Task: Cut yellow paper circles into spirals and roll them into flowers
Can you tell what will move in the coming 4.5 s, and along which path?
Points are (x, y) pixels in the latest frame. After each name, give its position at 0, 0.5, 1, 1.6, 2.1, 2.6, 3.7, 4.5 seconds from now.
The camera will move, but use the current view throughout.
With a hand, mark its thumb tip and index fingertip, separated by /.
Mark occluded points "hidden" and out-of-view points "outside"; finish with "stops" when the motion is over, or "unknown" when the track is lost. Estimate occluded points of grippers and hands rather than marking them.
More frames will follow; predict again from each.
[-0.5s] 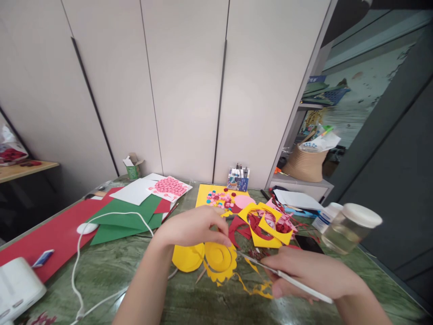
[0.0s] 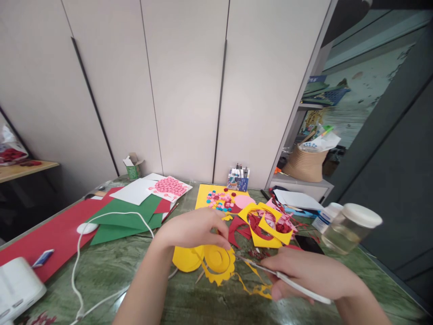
scissors with white and red handles: (281, 275) (281, 268) (284, 255) (283, 252) (279, 253) (278, 252) (276, 254) (281, 271)
yellow scalloped paper spiral: (219, 259) (226, 248) (242, 228) (243, 227) (239, 230) (235, 232) (232, 233) (225, 255)
left hand: (233, 248)/(226, 253) (237, 230)/(230, 239) (244, 211)/(236, 224) (245, 209)/(236, 222) (243, 213)/(235, 224) (241, 215)/(232, 224) (236, 214)/(223, 227) (233, 242)/(225, 247)
right hand: (268, 298)/(279, 298) (270, 285)/(273, 285) (280, 254)/(265, 267) (275, 246)/(266, 263) (269, 249)/(265, 264) (266, 251)/(267, 264) (262, 259)/(268, 269) (270, 294)/(282, 293)

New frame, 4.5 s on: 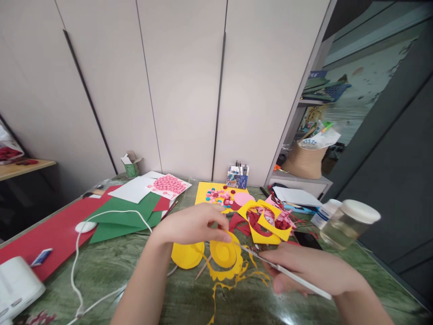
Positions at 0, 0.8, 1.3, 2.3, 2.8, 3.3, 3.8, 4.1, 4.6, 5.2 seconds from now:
scissors with white and red handles: (280, 268) (281, 272) (281, 265) (281, 250) (274, 253) (274, 251) (274, 258) (275, 260) (276, 269) (275, 271)
yellow scalloped paper spiral: (224, 253) (222, 257) (242, 226) (248, 222) (232, 237) (231, 232) (228, 242) (227, 246) (221, 255) (218, 260)
left hand: (232, 240)/(224, 244) (234, 244)/(223, 248) (243, 211)/(234, 223) (245, 205)/(235, 219) (238, 219)/(225, 230) (236, 212)/(227, 223) (236, 222)/(227, 231) (233, 225)/(230, 235) (232, 234)/(225, 245) (232, 241)/(225, 250)

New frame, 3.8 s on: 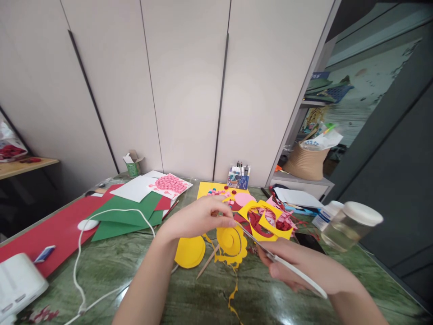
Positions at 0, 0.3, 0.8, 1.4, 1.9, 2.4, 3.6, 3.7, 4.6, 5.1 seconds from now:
scissors with white and red handles: (276, 258) (277, 261) (278, 269) (277, 272) (277, 255) (280, 243) (276, 243) (276, 243) (272, 247) (274, 261)
yellow scalloped paper spiral: (230, 242) (229, 245) (223, 255) (220, 259) (228, 231) (244, 215) (247, 216) (247, 216) (234, 226) (224, 246)
left hand: (238, 222)/(229, 231) (236, 225)/(232, 235) (234, 234)/(228, 245) (234, 241)/(228, 250) (235, 216)/(226, 223) (242, 198)/(237, 208) (243, 198)/(237, 210) (243, 198)/(237, 209) (238, 208)/(226, 217) (234, 230)/(225, 235)
right hand: (264, 271)/(271, 274) (265, 276)/(271, 276) (266, 291)/(280, 285) (265, 293)/(275, 291) (264, 266)/(272, 271) (276, 242)/(261, 254) (263, 233)/(262, 250) (263, 234)/(263, 251) (264, 250)/(266, 262) (264, 277)/(276, 276)

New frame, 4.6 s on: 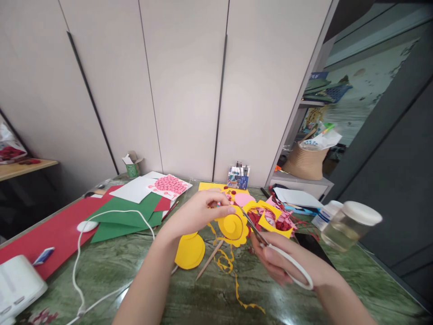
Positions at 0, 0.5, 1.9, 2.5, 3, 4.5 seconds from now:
scissors with white and red handles: (271, 247) (273, 261) (274, 257) (274, 264) (274, 252) (276, 247)
yellow scalloped paper spiral: (233, 227) (223, 246) (225, 235) (222, 242) (233, 226) (244, 214)
left hand: (236, 209)/(225, 218) (233, 231)/(224, 236) (231, 223)/(215, 227) (231, 231)/(215, 235) (239, 211)/(223, 219) (242, 200)/(231, 213)
right hand: (263, 250)/(265, 263) (263, 277)/(275, 276) (262, 270)/(274, 272) (263, 282)/(277, 281) (270, 258)/(262, 266) (264, 238)/(264, 254)

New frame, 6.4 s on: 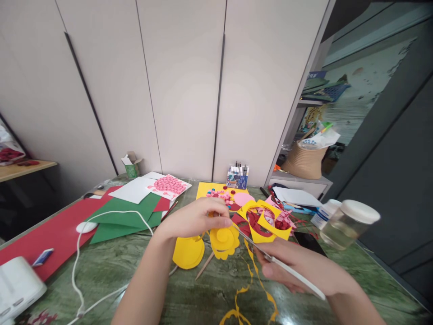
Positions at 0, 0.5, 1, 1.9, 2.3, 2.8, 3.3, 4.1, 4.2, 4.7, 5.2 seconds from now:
scissors with white and red handles: (274, 259) (275, 270) (276, 270) (277, 249) (277, 246) (275, 244) (274, 246) (272, 259) (271, 250) (273, 245) (274, 251)
yellow scalloped paper spiral: (224, 239) (220, 253) (220, 252) (237, 215) (243, 215) (242, 216) (234, 222) (222, 241) (225, 224) (229, 215) (227, 224)
left hand: (235, 222)/(220, 230) (232, 239)/(223, 248) (234, 237)/(223, 245) (239, 204)/(231, 214) (242, 203)/(235, 215) (241, 204)/(234, 216) (238, 209)/(228, 222) (231, 228)/(226, 237) (232, 212)/(234, 216) (229, 206)/(234, 202) (229, 214)/(236, 210)
right hand: (259, 271)/(273, 276) (261, 289)/(280, 291) (261, 286)/(279, 291) (274, 248)/(264, 261) (266, 243)/(263, 254) (265, 239)/(266, 255) (262, 248)/(267, 260) (259, 272)/(274, 276) (257, 257)/(268, 265) (258, 248)/(268, 260) (260, 257)/(268, 266)

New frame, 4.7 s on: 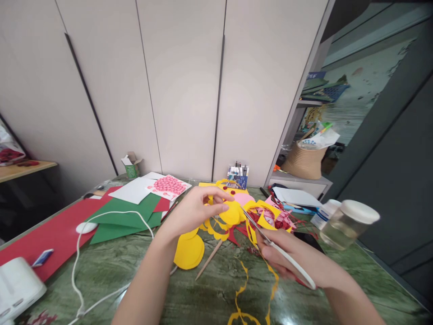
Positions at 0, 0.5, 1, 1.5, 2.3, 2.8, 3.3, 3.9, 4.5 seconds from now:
scissors with white and red handles: (273, 245) (274, 251) (276, 262) (274, 255) (277, 243) (278, 243) (278, 243) (277, 245) (275, 253)
yellow scalloped paper spiral: (229, 215) (227, 224) (225, 234) (225, 227) (244, 213) (246, 212) (244, 212) (236, 215) (227, 228)
left hand: (229, 206)/(234, 203) (229, 215)/(235, 211) (227, 225)/(236, 224) (227, 217)/(235, 215) (243, 204)/(248, 199) (242, 202)/(248, 196) (241, 203)/(246, 198) (235, 204)/(237, 203) (230, 216)/(234, 216)
right hand: (258, 249)/(268, 261) (260, 257)/(268, 266) (264, 277)/(271, 277) (263, 271)/(268, 274) (271, 237)/(258, 248) (266, 233)/(265, 248) (267, 234)/(266, 250) (266, 243)/(270, 258) (263, 265)/(273, 271)

